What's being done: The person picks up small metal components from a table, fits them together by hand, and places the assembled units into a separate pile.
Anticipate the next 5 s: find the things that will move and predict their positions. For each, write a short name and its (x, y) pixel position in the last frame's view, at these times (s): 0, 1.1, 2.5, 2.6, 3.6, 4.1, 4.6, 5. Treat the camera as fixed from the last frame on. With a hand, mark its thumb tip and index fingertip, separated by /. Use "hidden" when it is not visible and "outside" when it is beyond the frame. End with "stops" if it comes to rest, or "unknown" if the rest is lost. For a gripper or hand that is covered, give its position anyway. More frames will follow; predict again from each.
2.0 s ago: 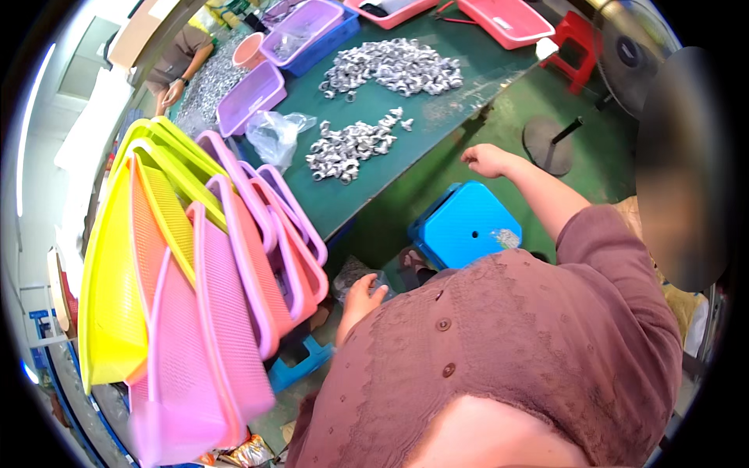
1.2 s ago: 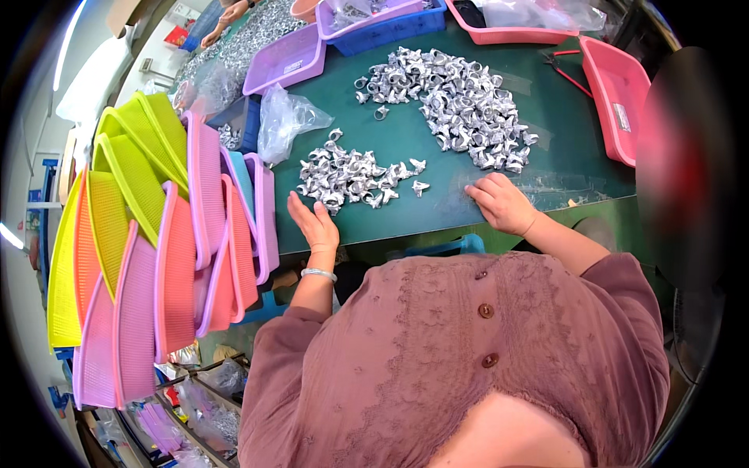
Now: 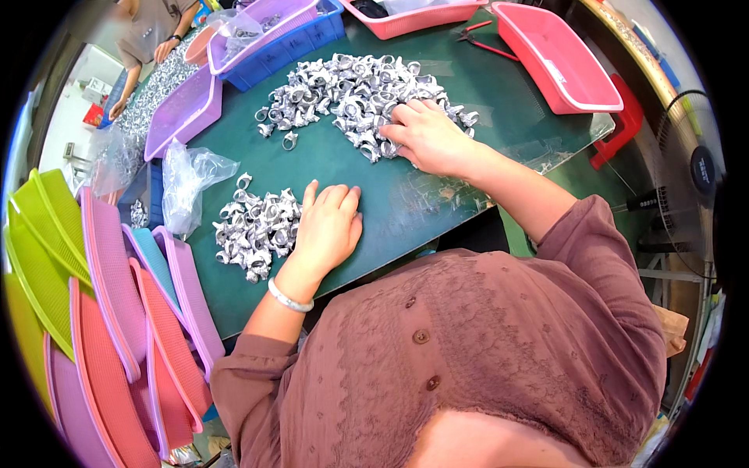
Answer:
silver metal ring: hidden (327, 169) (339, 195) (340, 197) (346, 211) (351, 210) (336, 197) (334, 198)
silver metal ring: hidden hidden hidden hidden (355, 159) (355, 166) (355, 175) (357, 177)
left hand: (357, 217)/(357, 189) (321, 167)/(333, 163) (320, 178)/(343, 176) (320, 180)/(341, 176) (340, 180)/(350, 175) (342, 176)/(360, 176) (361, 188)/(346, 166) (360, 192)/(345, 171)
right hand: (404, 146)/(387, 134) (354, 166)/(342, 154) (382, 156)/(372, 144) (382, 157)/(370, 146) (359, 179)/(352, 148) (362, 183)/(345, 136) (368, 184)/(359, 152) (370, 187)/(359, 152)

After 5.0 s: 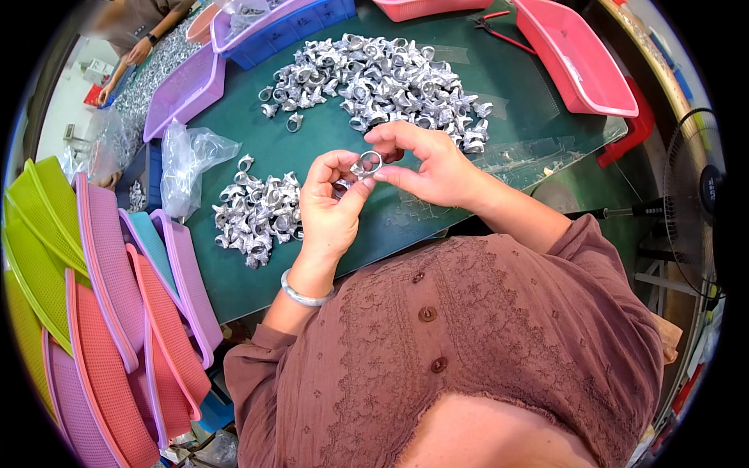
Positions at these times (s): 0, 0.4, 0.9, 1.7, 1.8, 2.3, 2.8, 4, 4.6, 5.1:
silver metal ring: (342, 185) (342, 184) (347, 194) (338, 206) (341, 205) (342, 212) (357, 211) (354, 214) hidden hidden
silver metal ring: (367, 164) (367, 164) (330, 176) (329, 203) (332, 203) (330, 206) (348, 207) (344, 211) hidden hidden
silver metal ring: hidden hidden hidden (348, 131) (348, 131) (338, 167) (362, 172) (347, 180) (356, 188) hidden
left hand: (370, 180)/(354, 157) (371, 180)/(354, 156) (334, 182)/(335, 155) (329, 175)/(336, 172) (332, 174)/(339, 170) (314, 170)/(342, 172) (344, 176)/(363, 162) (332, 186)/(356, 165) (341, 190)/(352, 171) (330, 165)/(334, 154)
right hand: (381, 175)/(371, 138) (382, 175)/(373, 138) (379, 151)/(376, 128) (358, 125)/(361, 122) (357, 125)/(356, 119) (368, 168)/(349, 166) (376, 178)/(365, 146) (398, 163)/(385, 140) (406, 134)/(397, 127) (389, 136)/(390, 132)

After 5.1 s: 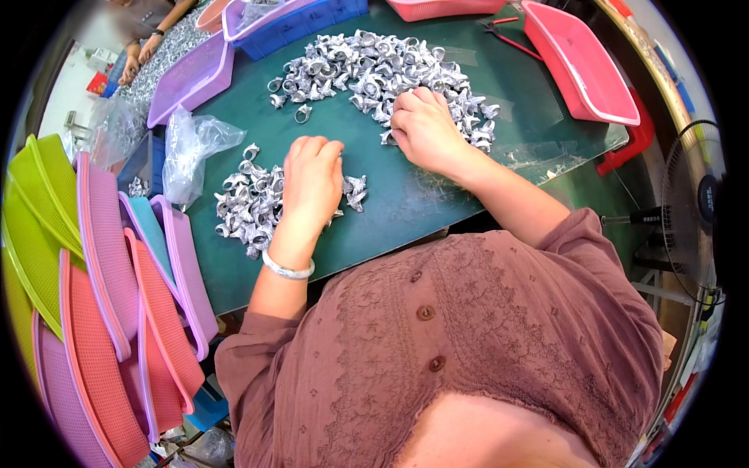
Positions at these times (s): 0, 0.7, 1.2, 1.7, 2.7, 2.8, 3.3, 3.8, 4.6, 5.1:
silver metal ring: hidden (389, 154) (366, 153) (349, 167) (352, 191) (353, 193) (361, 196) (376, 201) (363, 205) (356, 208)
silver metal ring: hidden hidden hidden hidden hidden hidden (391, 149) (394, 168) (366, 168) (360, 190)
left hand: (337, 157)/(341, 147) (372, 143)/(388, 149) (345, 149)/(381, 143) (336, 162)/(372, 154) (352, 162)/(367, 160) (357, 164)/(369, 162) (354, 157)/(379, 164) (370, 159)/(395, 165) (365, 174)/(366, 156) (352, 168)/(368, 171)
right hand: (396, 132)/(397, 129) (395, 146)/(396, 146) (410, 141)/(406, 142) (421, 135)/(417, 134) (414, 141)/(412, 132) (409, 143)/(407, 132) (405, 158)/(394, 136) (409, 174)/(388, 143) (423, 128)/(420, 119) (411, 131)/(414, 113)

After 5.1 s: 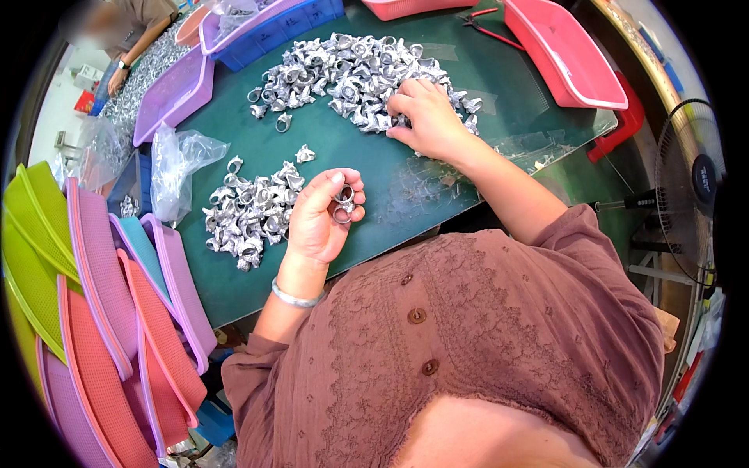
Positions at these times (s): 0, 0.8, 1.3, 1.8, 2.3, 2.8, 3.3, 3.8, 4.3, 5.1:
silver metal ring: (342, 214) (354, 208) (369, 210) hidden hidden hidden hidden hidden hidden hidden
silver metal ring: (344, 195) (358, 192) (374, 195) (367, 200) hidden hidden hidden hidden hidden hidden
silver metal ring: hidden (392, 130) (388, 160) (379, 164) (374, 175) hidden hidden hidden hidden hidden
silver metal ring: hidden (361, 140) (361, 140) (361, 140) (361, 140) (357, 142) (355, 145) (359, 166) (344, 177) (353, 192)
left hand: (334, 174)/(351, 176) (356, 161)/(374, 162) (365, 160)/(391, 160) (369, 171)/(374, 141) (375, 184)/(372, 163) (311, 184)/(306, 165) (341, 170)/(334, 145) (333, 151)/(367, 151) (327, 165)/(348, 155) (351, 158)/(362, 156)
right hand: (394, 131)/(395, 113) (402, 138)/(390, 119) (401, 170)/(386, 142) (401, 172)/(397, 161) (401, 176)/(393, 162) (364, 143)/(354, 131) (362, 143)/(362, 145) (390, 179)/(376, 168) (385, 130)/(379, 122) (390, 164)/(388, 155)

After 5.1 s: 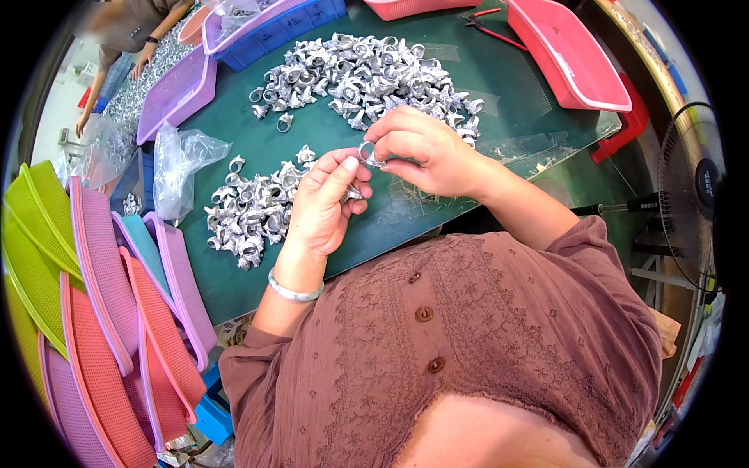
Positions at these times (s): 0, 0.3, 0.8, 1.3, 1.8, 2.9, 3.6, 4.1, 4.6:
silver metal ring: (370, 154) (367, 161) (376, 161) (376, 160) (373, 169) hidden hidden hidden hidden
silver metal ring: hidden hidden hidden hidden hidden hidden (359, 158) (367, 167) (345, 180)
left hand: (350, 160)/(361, 157) (353, 165)/(359, 160) (362, 169)/(363, 161) (370, 172)/(370, 167) (371, 179)/(374, 153) (358, 205)/(353, 187) (358, 171)/(356, 147) (350, 174)/(363, 155) (349, 181)/(357, 150)
right hand: (389, 166)/(386, 156) (385, 175)/(375, 145) (386, 176)/(376, 152) (391, 168)/(374, 142) (392, 171)/(378, 133) (375, 116)/(365, 112) (378, 167)/(371, 150) (383, 177)/(368, 144) (399, 154)/(390, 132)

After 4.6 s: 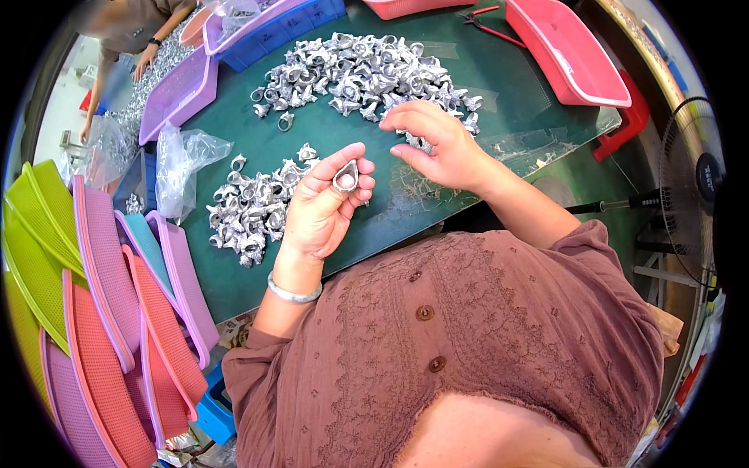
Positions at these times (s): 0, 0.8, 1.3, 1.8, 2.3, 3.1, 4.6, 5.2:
silver metal ring: (345, 177) (340, 198) (348, 197) (351, 199) (353, 202) hidden hidden hidden
silver metal ring: hidden hidden (362, 154) (364, 160) (360, 170) hidden hidden hidden
left hand: (349, 177)/(357, 147) (336, 176)/(353, 161) (342, 160)/(363, 158) (343, 162)/(367, 155) (348, 179)/(363, 148) (363, 198)/(360, 177) (360, 211)/(365, 192) (317, 256)/(313, 230)
right hand: (399, 150)/(389, 129) (381, 109)/(377, 107) (378, 164)/(368, 142) (380, 169)/(360, 133) (384, 167)/(358, 140) (405, 139)/(402, 128) (490, 128)/(487, 123) (506, 147)/(504, 144)

